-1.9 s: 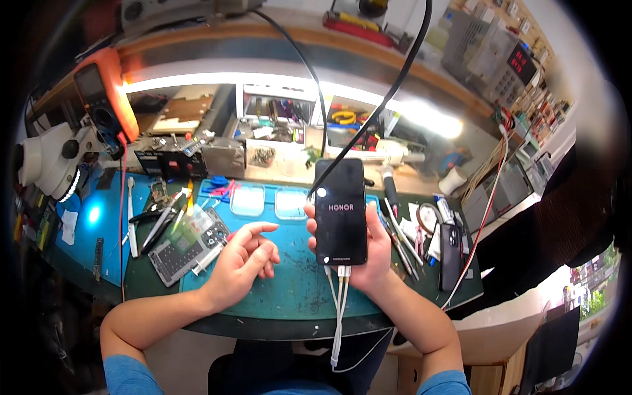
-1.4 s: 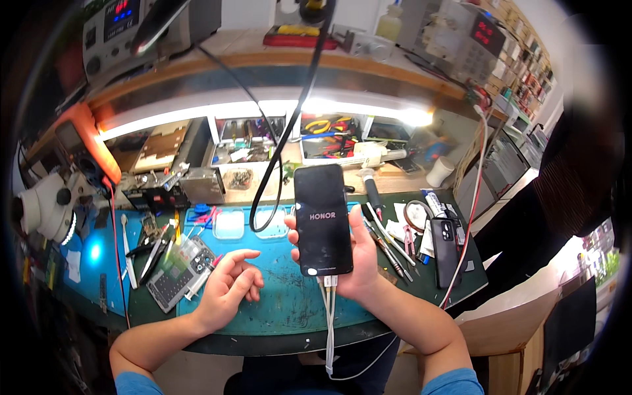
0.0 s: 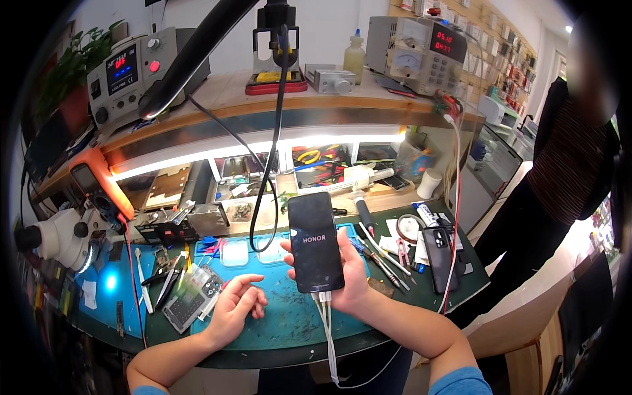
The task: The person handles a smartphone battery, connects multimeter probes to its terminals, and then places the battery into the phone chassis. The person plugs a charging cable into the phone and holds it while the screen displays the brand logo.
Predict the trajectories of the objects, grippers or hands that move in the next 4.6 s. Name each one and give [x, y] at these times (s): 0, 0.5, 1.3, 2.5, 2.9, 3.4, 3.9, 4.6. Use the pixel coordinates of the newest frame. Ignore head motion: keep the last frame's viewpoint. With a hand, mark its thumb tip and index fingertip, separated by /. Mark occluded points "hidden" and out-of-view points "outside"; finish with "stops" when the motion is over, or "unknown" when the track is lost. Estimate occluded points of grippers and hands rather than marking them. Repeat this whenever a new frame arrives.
left hand: [253, 291]/[262, 279] [255, 292]/[263, 280] [257, 294]/[267, 284] [256, 292]/[266, 284] [257, 293]/[266, 285] [257, 294]/[267, 286] [259, 295]/[270, 288] [262, 296]/[272, 288]

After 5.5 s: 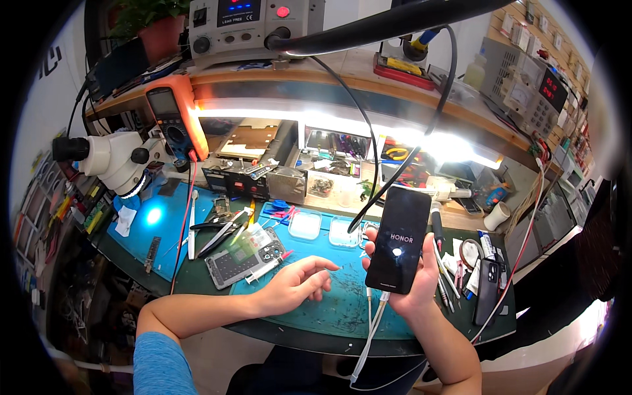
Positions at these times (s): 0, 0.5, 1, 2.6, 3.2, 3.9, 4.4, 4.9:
black Honor smartphone: hidden hidden [399, 240] [400, 240] [400, 238] [425, 229] [409, 234] [403, 236]

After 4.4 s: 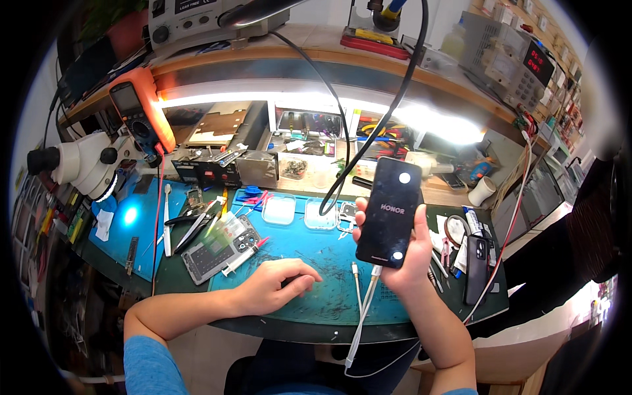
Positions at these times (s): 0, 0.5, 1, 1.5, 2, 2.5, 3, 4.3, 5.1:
black Honor smartphone: [389, 212] [382, 215] [381, 216] [382, 216] [382, 216] [382, 215] [383, 215] [374, 219] [373, 219]
right hand: [427, 203]/[373, 195] [419, 206]/[365, 197] [416, 207]/[365, 197] [417, 207]/[365, 198] [417, 207]/[366, 197] [417, 207]/[367, 197] [417, 207]/[367, 197] [409, 206]/[357, 198] [408, 206]/[359, 198]

